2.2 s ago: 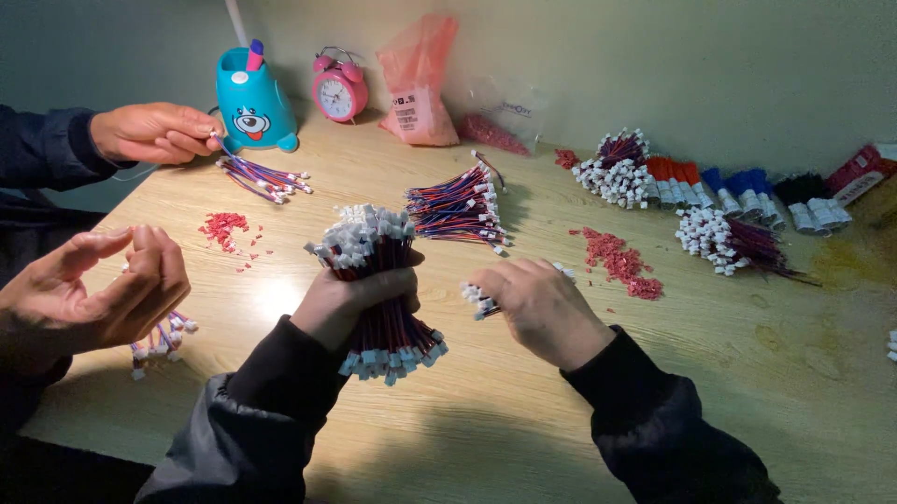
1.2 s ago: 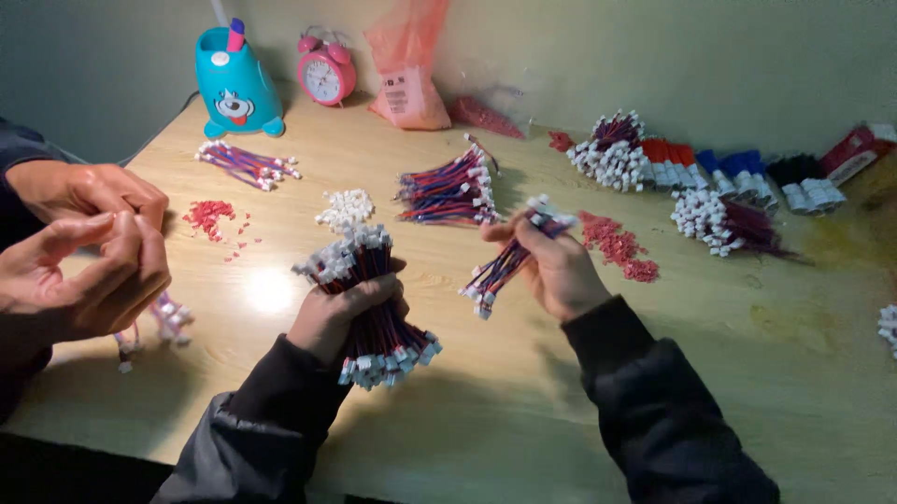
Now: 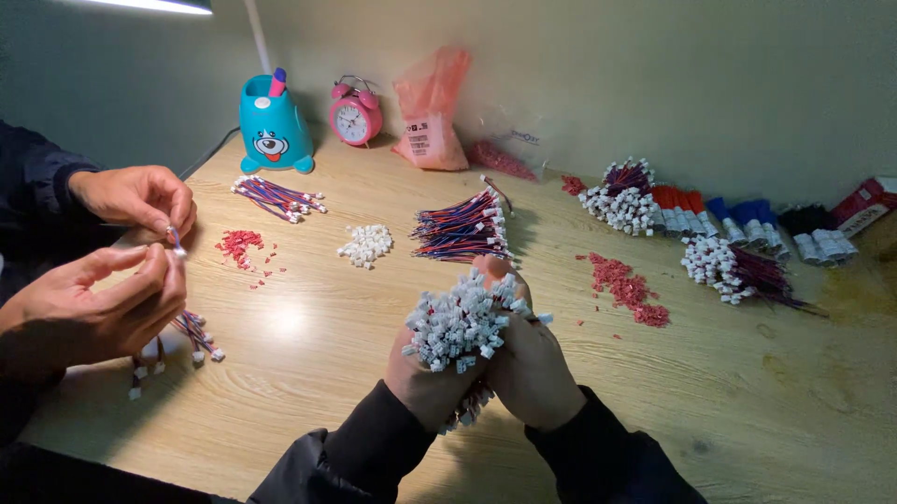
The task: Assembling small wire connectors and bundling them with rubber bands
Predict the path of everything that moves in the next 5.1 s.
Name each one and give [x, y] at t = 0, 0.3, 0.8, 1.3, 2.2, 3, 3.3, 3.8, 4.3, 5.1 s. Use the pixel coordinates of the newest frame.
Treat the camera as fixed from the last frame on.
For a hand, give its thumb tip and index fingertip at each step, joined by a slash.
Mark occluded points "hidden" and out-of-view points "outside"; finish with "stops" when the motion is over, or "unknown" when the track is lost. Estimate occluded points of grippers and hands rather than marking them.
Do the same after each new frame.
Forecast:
large bundle of red and blue wires with white connectors: [461, 340] [444, 345] [482, 407] [480, 317] [462, 298] [504, 368] [499, 370] [497, 374] [501, 365] [503, 475]
left hand: [486, 321]/[477, 311] [469, 323]/[467, 313] [512, 375]/[516, 371] [479, 275]/[497, 281] [451, 252]/[470, 251] [493, 326]/[517, 335] [493, 347]/[525, 353] [493, 365]/[519, 347] [514, 366]/[527, 338] [533, 486]/[563, 475]
right hand: [485, 307]/[479, 259] [509, 281]/[525, 203] [454, 328]/[437, 317] [681, 184]/[610, 157] [619, 279]/[559, 235] [493, 396]/[497, 318] [488, 384]/[495, 314] [491, 393]/[502, 314] [488, 385]/[494, 326] [590, 300]/[519, 275]

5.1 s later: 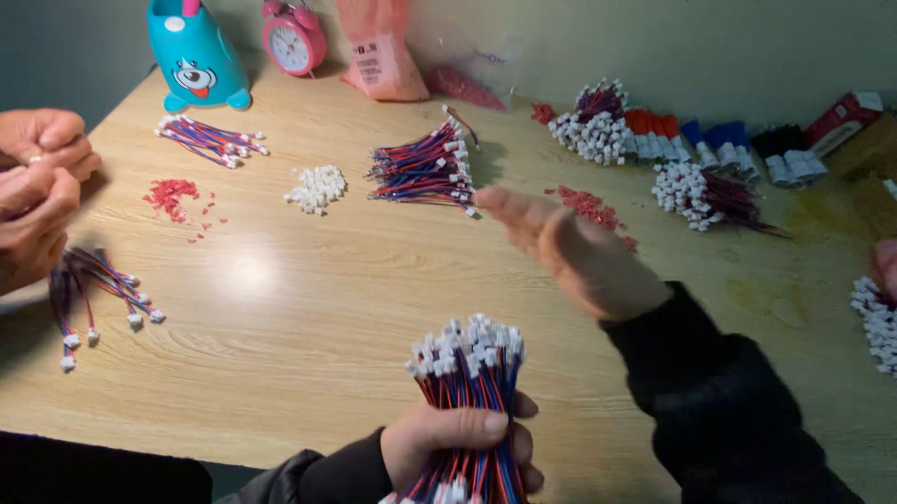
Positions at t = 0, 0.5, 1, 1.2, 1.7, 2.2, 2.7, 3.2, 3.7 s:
large bundle of red and blue wires with white connectors: [468, 417] [484, 426] [500, 435] [489, 392] [499, 455] [421, 254] [452, 263] [488, 251] [513, 295]
right hand: [551, 236]/[480, 213] [526, 419]/[395, 438] [589, 269]/[490, 272] [598, 253]/[522, 211] [568, 377]/[437, 352] [587, 238]/[524, 211] [581, 249]/[547, 188] [726, 233]/[672, 164] [787, 196]/[693, 86]

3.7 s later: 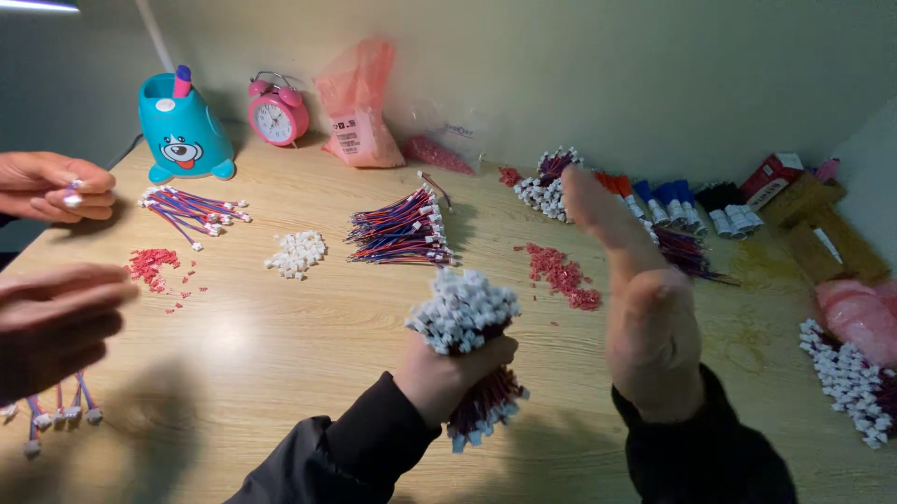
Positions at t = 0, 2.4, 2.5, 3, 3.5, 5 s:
large bundle of red and blue wires with white connectors: [468, 357] hidden [441, 356] [414, 360] [398, 367] [415, 371]
right hand: [654, 284]/[589, 186] [667, 297]/[670, 307] [631, 295]/[630, 298] [460, 335]/[465, 349] [454, 325]/[453, 338] [489, 331]/[449, 280]

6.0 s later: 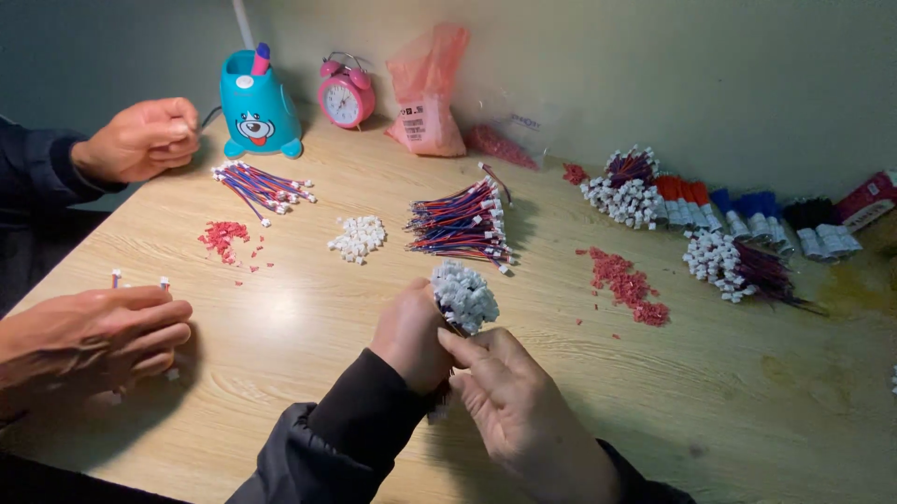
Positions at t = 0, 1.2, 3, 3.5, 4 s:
large bundle of red and blue wires with white connectors: [455, 329] [510, 379] [636, 370] [795, 424] outside
yellow rubber band: hidden [509, 367] hidden [810, 416] hidden
left hand: [468, 333]/[461, 321] [528, 390]/[507, 380] [570, 246]/[584, 249] [511, 331]/[515, 334] unknown
right hand: [456, 381]/[442, 332] [511, 318]/[508, 322] [627, 354]/[614, 331] [836, 401]/[817, 389] outside

